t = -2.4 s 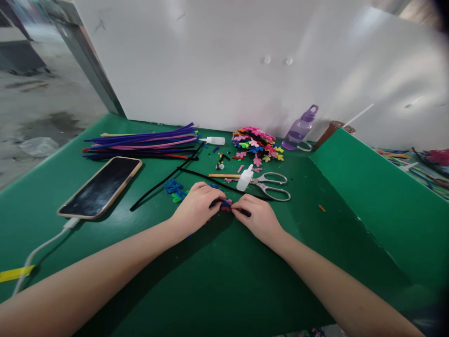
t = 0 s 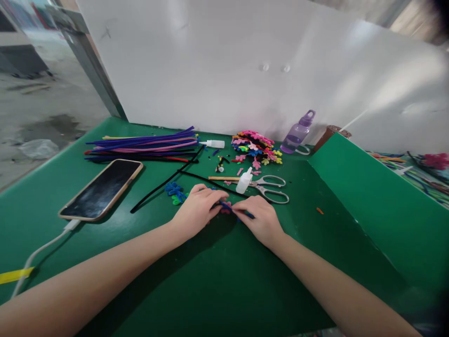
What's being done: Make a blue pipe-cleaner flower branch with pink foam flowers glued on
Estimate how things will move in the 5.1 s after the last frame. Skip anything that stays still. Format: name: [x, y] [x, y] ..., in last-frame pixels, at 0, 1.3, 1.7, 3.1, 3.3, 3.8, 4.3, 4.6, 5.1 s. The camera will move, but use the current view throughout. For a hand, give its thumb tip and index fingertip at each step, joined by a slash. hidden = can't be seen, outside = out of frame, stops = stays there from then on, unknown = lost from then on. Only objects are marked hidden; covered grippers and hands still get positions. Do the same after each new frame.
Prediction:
white glue bottle with yellow label: [244, 182] [244, 182] [243, 185] [263, 188] [274, 193] [266, 190] stops
blue pipe-cleaner flower with stem: [177, 196] hidden [172, 189] [236, 227] [236, 225] stops
blue pipe-cleaner branch with pink flowers: [225, 207] [214, 208] stops
left hand: [222, 202]/[228, 198] [179, 186]/[182, 184] [177, 189]/[175, 189] [245, 233]/[245, 227] [246, 235]/[246, 226] [245, 232]/[245, 221] stops
right hand: [238, 210]/[235, 212] [245, 195]/[252, 175] [244, 194]/[247, 180] [257, 194]/[260, 181] [271, 190]/[267, 188] [271, 182]/[270, 200] [265, 185]/[265, 198] [264, 185]/[262, 194] [266, 185]/[260, 188]

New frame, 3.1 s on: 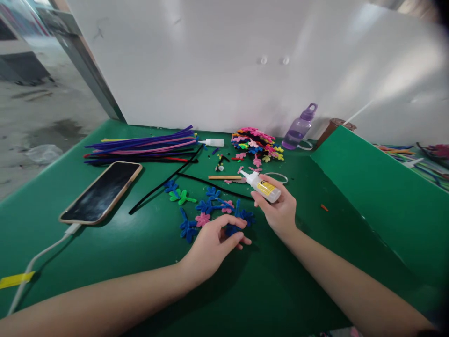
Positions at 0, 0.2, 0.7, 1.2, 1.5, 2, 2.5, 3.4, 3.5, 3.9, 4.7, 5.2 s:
white glue bottle with yellow label: [263, 186] [274, 191] [266, 189] [263, 191] [263, 191] [265, 188] [266, 188] [264, 180] [264, 174] [260, 184] stops
blue pipe-cleaner flower with stem: [235, 228] [235, 226] [235, 223] [235, 224] [234, 224] [235, 224] [235, 224] [235, 224] [235, 224] [237, 228] [235, 218] [230, 212]
left hand: [245, 233]/[246, 228] [247, 236]/[246, 226] [245, 233]/[245, 221] [245, 234]/[246, 221] [245, 234]/[246, 221] [244, 234]/[246, 221] [244, 234]/[246, 220] [245, 233]/[247, 224] [244, 232]/[248, 225] [243, 234]/[249, 231] [240, 223]/[232, 217] [234, 216]/[230, 212]
right hand: [256, 193]/[259, 180] [271, 189]/[267, 187] [271, 179]/[270, 199] [265, 183]/[266, 196] [264, 184]/[263, 193] [266, 183]/[261, 186] [268, 183]/[260, 187] [271, 183]/[269, 174] [264, 184]/[271, 174] [251, 192]/[255, 177] [283, 190]/[291, 184] [237, 235]/[233, 229]

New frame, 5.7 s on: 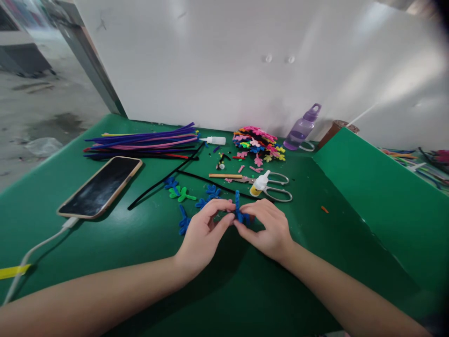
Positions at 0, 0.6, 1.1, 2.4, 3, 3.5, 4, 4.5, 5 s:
blue pipe-cleaner flower with stem: [239, 212] [235, 209] [218, 220] [219, 228] stops
blue pipe-cleaner branch with pink flowers: [202, 205] [202, 205] [202, 205] [228, 207] stops
left hand: [232, 214]/[236, 209] [233, 206]/[231, 205] [221, 215]/[217, 213] [226, 218]/[217, 220] [226, 211]/[219, 217] stops
right hand: [239, 222]/[239, 216] [252, 204]/[246, 208] [249, 203]/[244, 202] [241, 212]/[233, 210] stops

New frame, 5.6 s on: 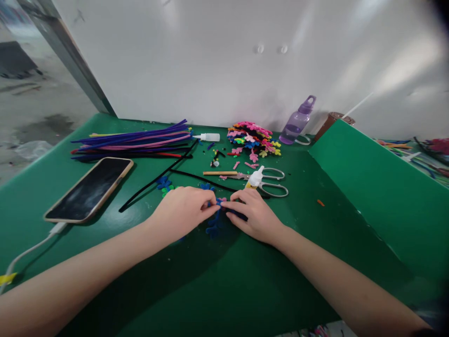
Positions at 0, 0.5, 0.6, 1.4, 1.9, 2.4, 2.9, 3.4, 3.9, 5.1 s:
blue pipe-cleaner flower with stem: [214, 225] [217, 227] [220, 227] [223, 228] [222, 227] [222, 228] [222, 228] stops
left hand: [218, 207]/[211, 211] [221, 216]/[216, 219] [222, 216]/[216, 219] [222, 219]/[217, 216] [222, 211]/[218, 208] [222, 214]/[221, 206] [222, 214]/[221, 205] [221, 214]/[220, 206] [222, 214]/[220, 202] [197, 172]/[195, 170]
right hand: [231, 214]/[222, 206] [230, 214]/[222, 206] [230, 214]/[222, 207] [231, 212]/[223, 204] [235, 207]/[234, 207] [231, 213]/[230, 208] [232, 212]/[229, 209] [232, 209]/[229, 206] [233, 211]/[230, 211] [258, 184]/[275, 166]

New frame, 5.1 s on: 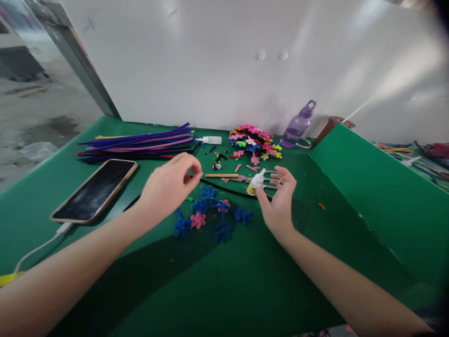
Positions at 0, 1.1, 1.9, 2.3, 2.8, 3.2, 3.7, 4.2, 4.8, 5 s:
white glue bottle with yellow label: [256, 183] [259, 179] [259, 179] [260, 188] [256, 194] [256, 186] [252, 192] [250, 193] stops
blue pipe-cleaner flower with stem: [208, 194] hidden [209, 197] [215, 202] [209, 195] stops
right hand: [261, 187]/[277, 169] [254, 186]/[259, 176] [255, 188]/[259, 174] [253, 192]/[262, 181] [252, 197]/[253, 184] [255, 188]/[255, 180] [254, 188]/[253, 192] [250, 190]/[249, 191] stops

